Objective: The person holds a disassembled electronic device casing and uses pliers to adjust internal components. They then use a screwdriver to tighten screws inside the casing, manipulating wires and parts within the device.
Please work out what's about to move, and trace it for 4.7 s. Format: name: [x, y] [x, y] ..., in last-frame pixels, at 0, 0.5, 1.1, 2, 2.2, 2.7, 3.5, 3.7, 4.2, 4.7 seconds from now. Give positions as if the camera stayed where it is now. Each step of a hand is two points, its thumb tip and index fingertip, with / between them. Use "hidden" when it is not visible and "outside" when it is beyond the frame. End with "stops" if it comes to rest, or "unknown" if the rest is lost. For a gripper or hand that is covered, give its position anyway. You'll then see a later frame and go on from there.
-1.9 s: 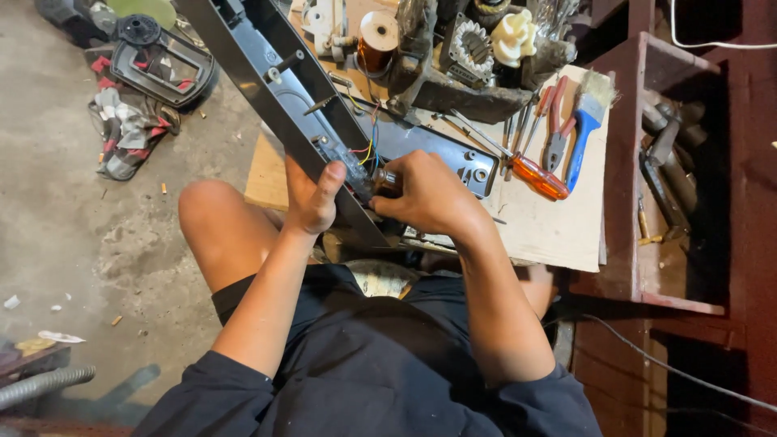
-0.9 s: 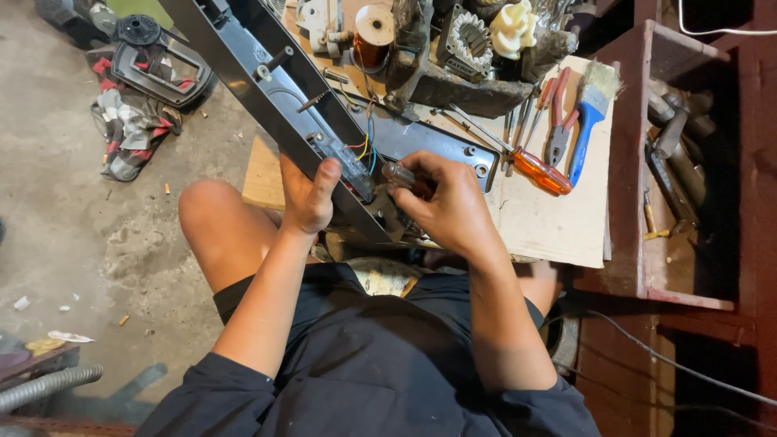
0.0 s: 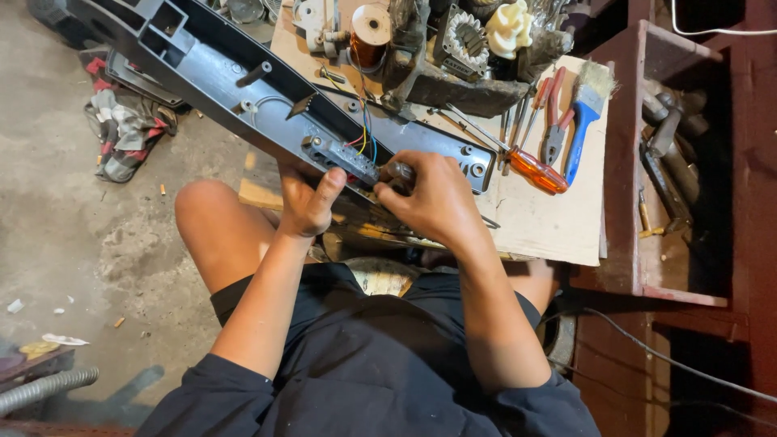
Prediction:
long screwdriver with brown translucent handle: [403, 180] [394, 172] [410, 170] [405, 166] [405, 172] [406, 163] [403, 172] stops
left hand: [335, 171]/[307, 122] [339, 162]/[319, 123] [338, 160]/[319, 117] [343, 161]/[296, 109] [343, 162]/[293, 108] [343, 163]/[298, 109] stops
right hand: [376, 187]/[381, 179] [377, 193]/[395, 187] [389, 174]/[400, 176] [381, 178]/[386, 173] [383, 176]/[386, 175] [381, 183]/[390, 175] [390, 180]/[387, 175] [392, 179]/[388, 171] [390, 183]/[389, 175] [386, 181]/[388, 171]

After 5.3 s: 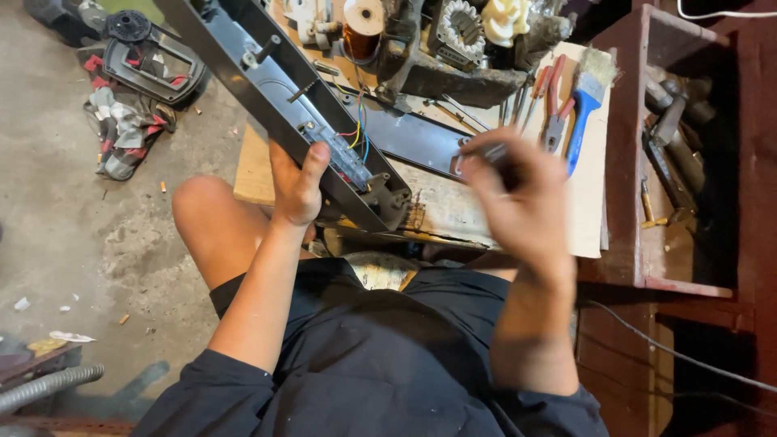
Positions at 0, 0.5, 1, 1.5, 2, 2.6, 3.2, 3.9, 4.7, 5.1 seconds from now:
long dark grey plastic casing with wires: [277, 91] [274, 95] [274, 93] [268, 96] [256, 100] stops
long screwdriver with brown translucent handle: [486, 155] [391, 169] [419, 168] [407, 165] [400, 166] [396, 164] [395, 171] [392, 167] [392, 168] [397, 164]
left hand: [318, 143]/[292, 100] [329, 155]/[294, 105] stops
right hand: [464, 160]/[454, 150] [363, 186]/[373, 185] [396, 171]/[397, 161] [382, 177]/[380, 166] [378, 176]/[376, 167] [373, 175]/[376, 167] [378, 174]/[380, 166] [383, 175]/[374, 172] [379, 176]/[378, 167] [372, 177]/[376, 167]

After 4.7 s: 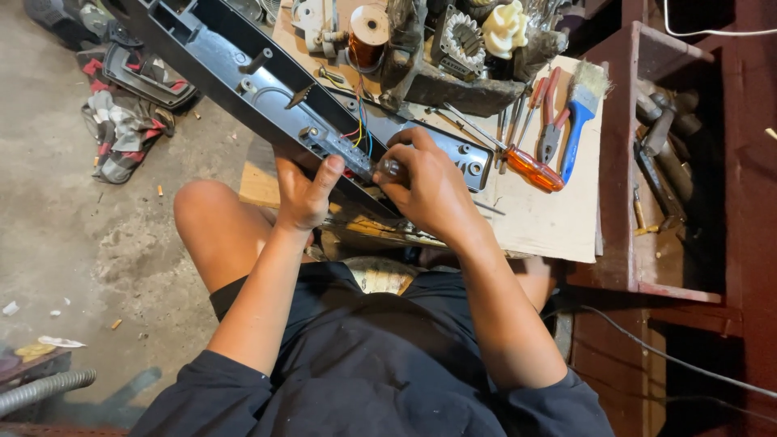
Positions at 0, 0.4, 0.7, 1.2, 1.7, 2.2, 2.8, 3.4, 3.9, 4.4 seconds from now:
long dark grey plastic casing with wires: [268, 98] [268, 101] [269, 102] [270, 101] [270, 102] [270, 102] [283, 95] [322, 108] [324, 106] [329, 106]
long screwdriver with brown translucent handle: [397, 171] [402, 167] [399, 164] [401, 166] [403, 167] [402, 171] [501, 168] [470, 214] [461, 219] [457, 216]
left hand: [334, 154]/[306, 106] [337, 158]/[305, 108] [338, 155]/[301, 104] [341, 157]/[305, 106] [338, 157]/[302, 109] [337, 158]/[301, 109] [315, 143]/[288, 100] [326, 148]/[325, 114] [330, 145]/[332, 110] [333, 146]/[332, 104]
right hand: [385, 179]/[384, 171] [378, 180]/[382, 171] [374, 181]/[380, 170] [377, 178]/[379, 168] [378, 181]/[379, 174] [380, 180]/[379, 171] [538, 133]/[507, 130] [525, 224]/[523, 212] [515, 227]/[514, 217] [503, 206]/[507, 212]

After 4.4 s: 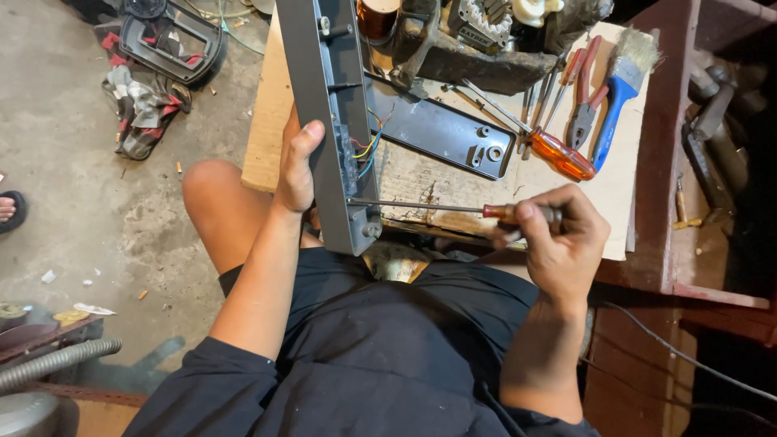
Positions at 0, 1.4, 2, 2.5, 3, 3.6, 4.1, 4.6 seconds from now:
long dark grey plastic casing with wires: [328, 85] [337, 81] [336, 85] [336, 87] [336, 85] [337, 86] [348, 90] [337, 96]
long screwdriver with brown translucent handle: [467, 210] [460, 211] [456, 212] [452, 212] [452, 207] [452, 209] [459, 223] [467, 157]
left hand: [333, 130]/[331, 82] [324, 124]/[327, 79] [320, 122]/[324, 74] [313, 115]/[319, 70] [313, 116]/[316, 73] [313, 118]/[317, 74] [326, 123]/[335, 74] [320, 135]/[317, 83]
right hand: [520, 201]/[525, 207] [489, 237]/[511, 191] [483, 223]/[496, 199] [477, 222]/[487, 203] [476, 215]/[485, 198] [464, 207]/[467, 196] [478, 227]/[480, 218] [499, 162]/[501, 145]

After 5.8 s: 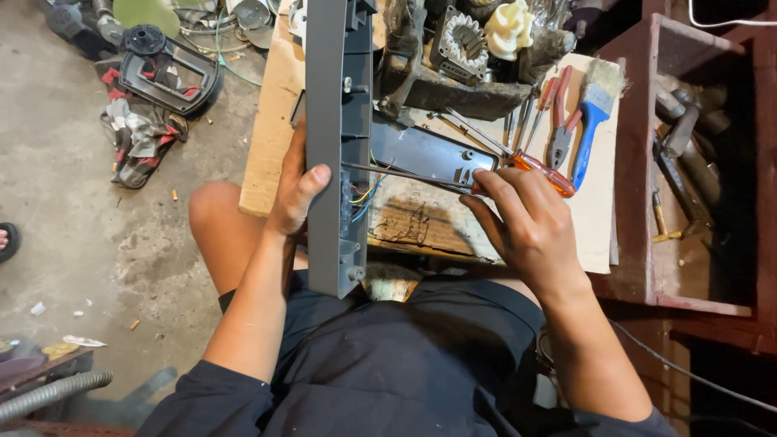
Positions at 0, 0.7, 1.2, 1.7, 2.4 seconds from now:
long dark grey plastic casing with wires: [338, 130] [351, 134] [299, 124] [267, 128] [290, 129]
long screwdriver with brown translucent handle: [443, 185] [452, 189] [443, 186] [452, 188] [468, 201]
left hand: [327, 171]/[323, 111] [342, 178]/[342, 115] [296, 156]/[322, 125] [244, 156]/[305, 116] [304, 164]/[323, 123]
right hand: [467, 193]/[473, 173] [471, 193]/[473, 195] [461, 201]/[461, 185] [467, 201]/[467, 194] [402, 194]/[382, 152]

